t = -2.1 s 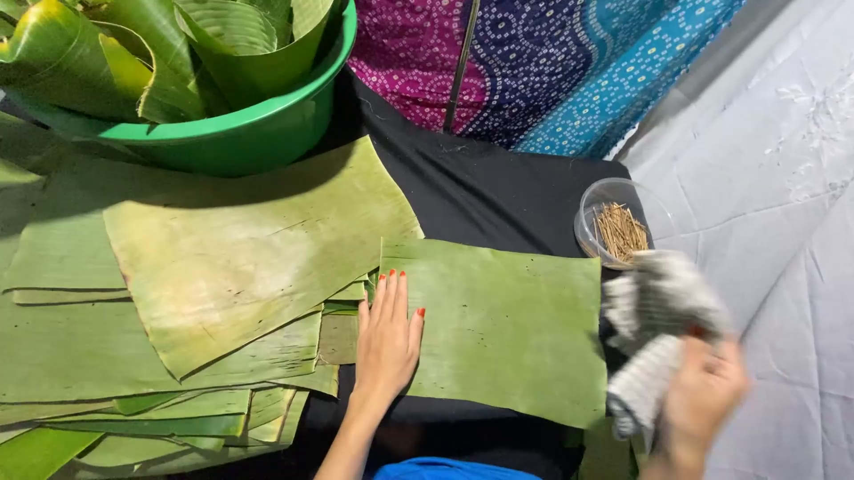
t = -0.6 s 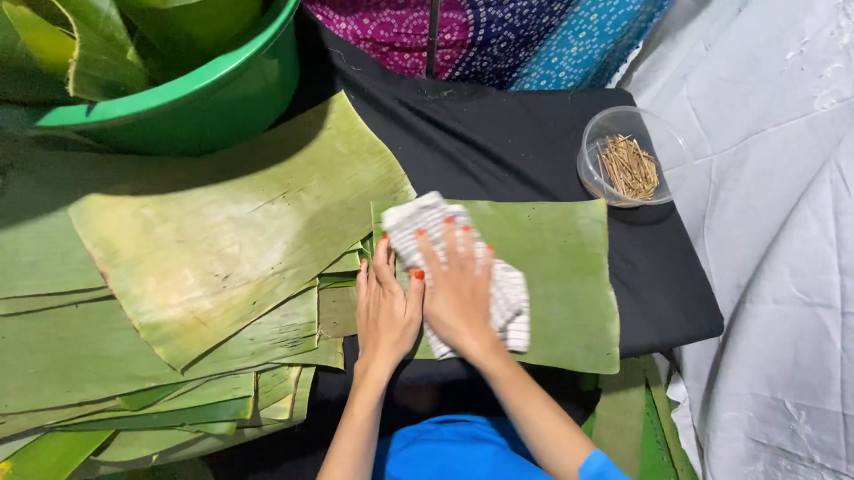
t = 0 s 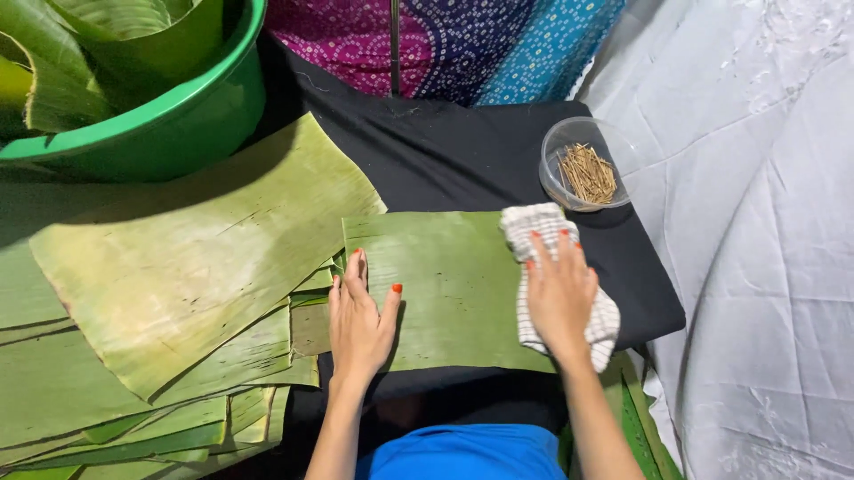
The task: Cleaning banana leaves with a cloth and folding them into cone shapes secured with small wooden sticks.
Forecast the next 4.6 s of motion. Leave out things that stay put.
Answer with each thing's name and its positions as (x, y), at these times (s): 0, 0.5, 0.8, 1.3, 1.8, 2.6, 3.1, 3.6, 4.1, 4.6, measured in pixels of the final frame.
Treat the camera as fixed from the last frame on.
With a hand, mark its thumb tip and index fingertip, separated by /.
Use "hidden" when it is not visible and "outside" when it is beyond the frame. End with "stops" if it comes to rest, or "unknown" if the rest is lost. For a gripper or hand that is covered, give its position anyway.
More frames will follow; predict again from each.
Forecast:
white checkered cloth: (558, 283) (612, 291) (634, 320) (634, 320) (634, 320) (595, 290) (502, 300) (405, 307) (520, 283) (420, 309)
green banana leaf piece: (460, 289) (466, 294) (466, 295) (470, 311) (482, 290) (453, 293) (443, 297) (475, 283) (446, 294) (480, 282)
left hand: (396, 288)/(355, 253) (384, 288)/(349, 251) (374, 285)/(347, 251) (371, 290)/(357, 260) (321, 311)/(309, 287) (384, 310)/(368, 271) (381, 309)/(359, 269) (361, 303)/(346, 263) (367, 304)/(347, 264) (379, 307)/(348, 265)
right hand: (530, 267)/(533, 237) (608, 265)/(607, 247) (582, 267)/(575, 253) (560, 275)/(571, 255) (671, 259)/(691, 260) (605, 274)/(603, 253) (495, 275)/(511, 240) (366, 306)/(375, 257) (510, 251)/(535, 218) (392, 299)/(403, 253)

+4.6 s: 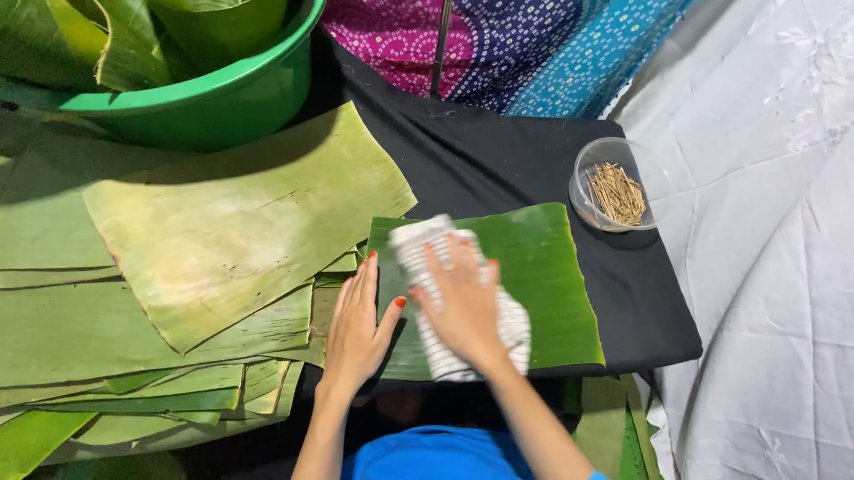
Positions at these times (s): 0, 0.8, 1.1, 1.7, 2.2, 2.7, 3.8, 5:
white checkered cloth: (458, 297) (667, 319) (655, 353) stops
green banana leaf piece: (504, 283) (479, 295) (475, 303) (487, 268) (477, 286) (476, 282) (448, 293) (470, 282)
left hand: (404, 297)/(375, 254) (389, 294)/(363, 253) (387, 291)/(353, 247) (358, 267)/(367, 252) (349, 300)/(367, 300) (382, 324)/(398, 308) (462, 387)/(472, 382) (361, 234)/(383, 230)
right hand: (413, 292)/(428, 248) (596, 279)/(597, 257) (559, 274)/(582, 249) (608, 250)/(618, 238) (595, 293)/(600, 300) (583, 307)/(562, 305) (466, 217)/(468, 202) (563, 298)/(576, 292)

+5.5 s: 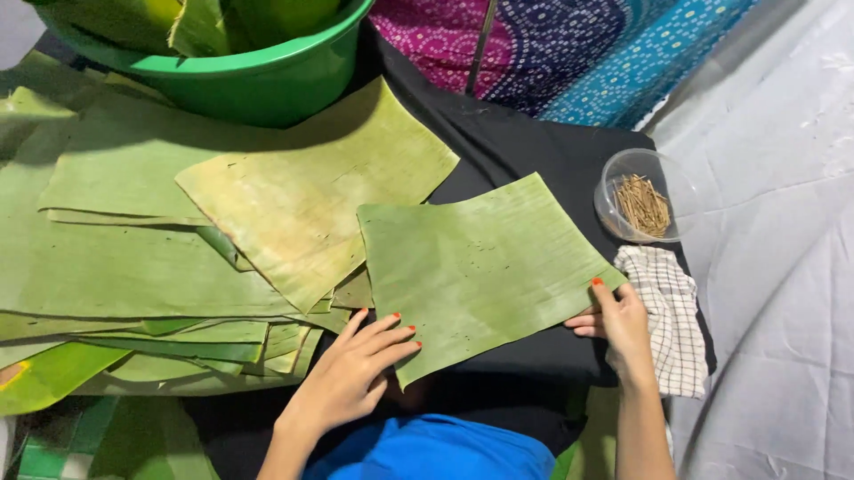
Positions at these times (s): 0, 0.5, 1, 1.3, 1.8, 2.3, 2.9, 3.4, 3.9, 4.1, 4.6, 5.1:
green banana leaf piece: (478, 273) (493, 262) (470, 268) (466, 274) (480, 266) (475, 287) (473, 276) (488, 263) (487, 263) (485, 268) (471, 262) (445, 267)
left hand: (376, 380)/(415, 345) (405, 318)/(407, 305) (431, 258)/(445, 252) (441, 274)/(441, 268) (470, 285)/(462, 232) (447, 279)/(447, 283) (451, 286)/(453, 288) (450, 291)/(460, 290) (468, 298)/(474, 292) (469, 304)/(469, 303) (465, 287)/(463, 293) (458, 289)/(448, 277)
right hand: (597, 285)/(595, 283) (617, 293)/(608, 279) (527, 369)/(502, 332) (472, 391)/(465, 343) (494, 320)/(511, 247) (483, 341)/(492, 257) (478, 349)/(489, 280) (484, 343)/(492, 288) (486, 345)/(492, 312) (488, 353)/(489, 327) (470, 342)/(480, 314) (485, 336)/(490, 300)

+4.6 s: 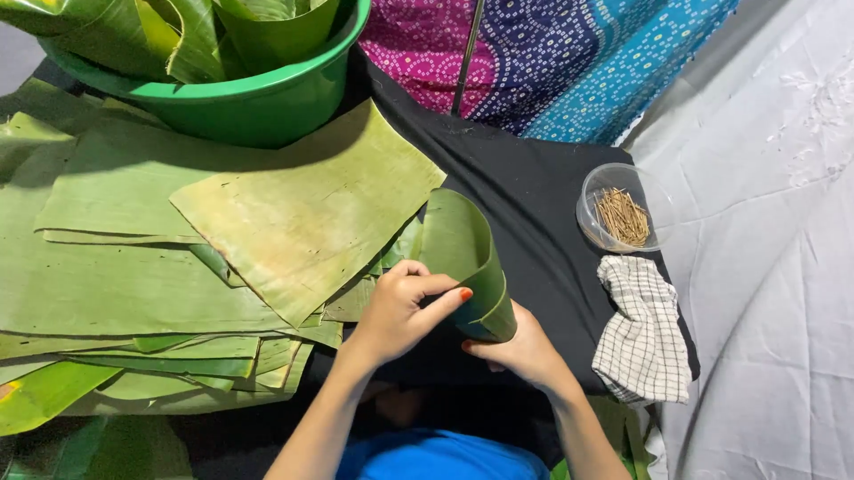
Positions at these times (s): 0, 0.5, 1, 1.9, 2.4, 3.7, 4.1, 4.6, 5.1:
green banana leaf piece: (467, 269) (442, 275) (448, 284) (492, 260) (521, 246) (535, 246) stops
left hand: (461, 294)/(459, 299) (455, 296)/(444, 285) (447, 309)/(437, 287) (491, 284)/(479, 266) (514, 266)/(508, 261) (528, 262)/(520, 257) stops
right hand: (467, 349)/(478, 321) (483, 343)/(487, 308) (512, 327)/(504, 292) (578, 287)/(571, 268) (609, 262)/(601, 250) (607, 232)/(601, 229) (607, 238)/(594, 220) (602, 228)/(596, 224) (594, 235)/(591, 227)

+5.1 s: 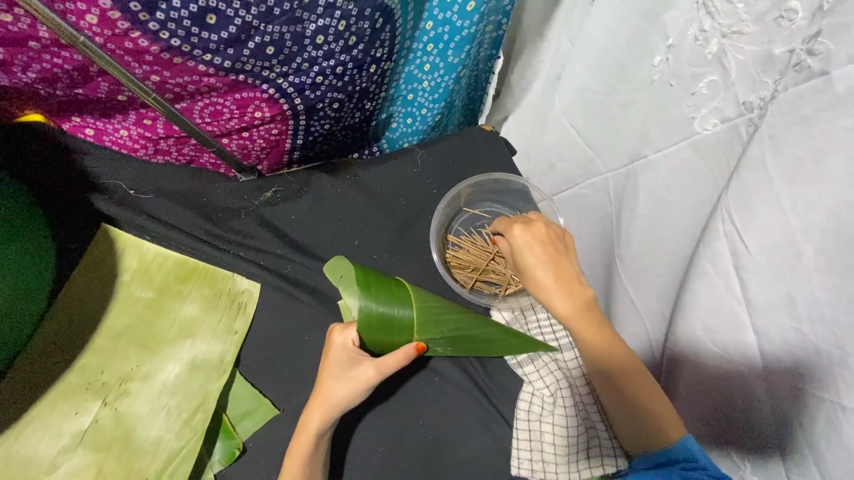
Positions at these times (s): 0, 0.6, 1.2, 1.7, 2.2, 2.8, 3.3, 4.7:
green banana leaf piece: (419, 316) (418, 317) (417, 317) (415, 318) (416, 321) (388, 361) (316, 462) outside
small wooden stick: hidden hidden (501, 226) (505, 225) (502, 219) (532, 230) (440, 361) outside
left hand: (414, 349)/(405, 343) (414, 350)/(405, 345) (413, 350)/(403, 346) (412, 351)/(401, 347) (413, 355)/(404, 349) (390, 398)/(380, 371) outside/(316, 467) outside/(289, 477)
right hand: (504, 244)/(496, 233) (505, 242)/(499, 238) (507, 228)/(496, 217) (506, 237)/(503, 220) (506, 232)/(511, 222) (541, 226)/(540, 222) (461, 364)/(463, 369) outside

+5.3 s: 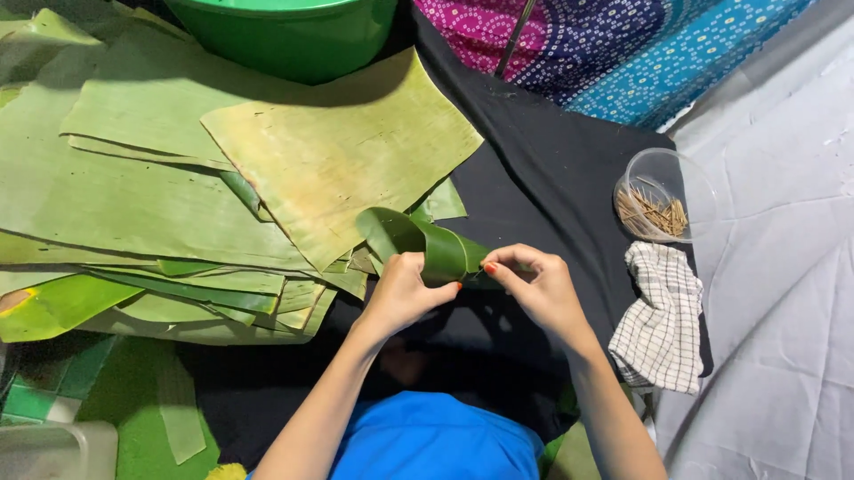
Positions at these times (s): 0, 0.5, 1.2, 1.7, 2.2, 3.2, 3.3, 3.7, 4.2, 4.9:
green banana leaf piece: (434, 251) (436, 257) (438, 260) (439, 258) (439, 253) (463, 225) (461, 229) (460, 235) (472, 249) (495, 262)
small wooden stick: (478, 269) (475, 275) (473, 281) (472, 286) (476, 283) hidden hidden hidden (509, 254) hidden
left hand: (460, 291)/(455, 274) (465, 294)/(463, 277) (471, 297)/(467, 281) (470, 292)/(465, 278) (469, 292)/(464, 273) (440, 255)/(441, 234) (441, 260)/(441, 239) (424, 256)/(414, 236) (417, 246)/(402, 207) (473, 276)/(444, 190)
right hand: (489, 269)/(485, 268) (485, 270)/(484, 277) (481, 278)/(481, 283) (480, 286)/(479, 287) (485, 284)/(483, 276) (527, 261)/(552, 236) (545, 257)/(556, 245) (550, 264)/(567, 268) (569, 270)/(588, 290) (532, 271)/(544, 235)

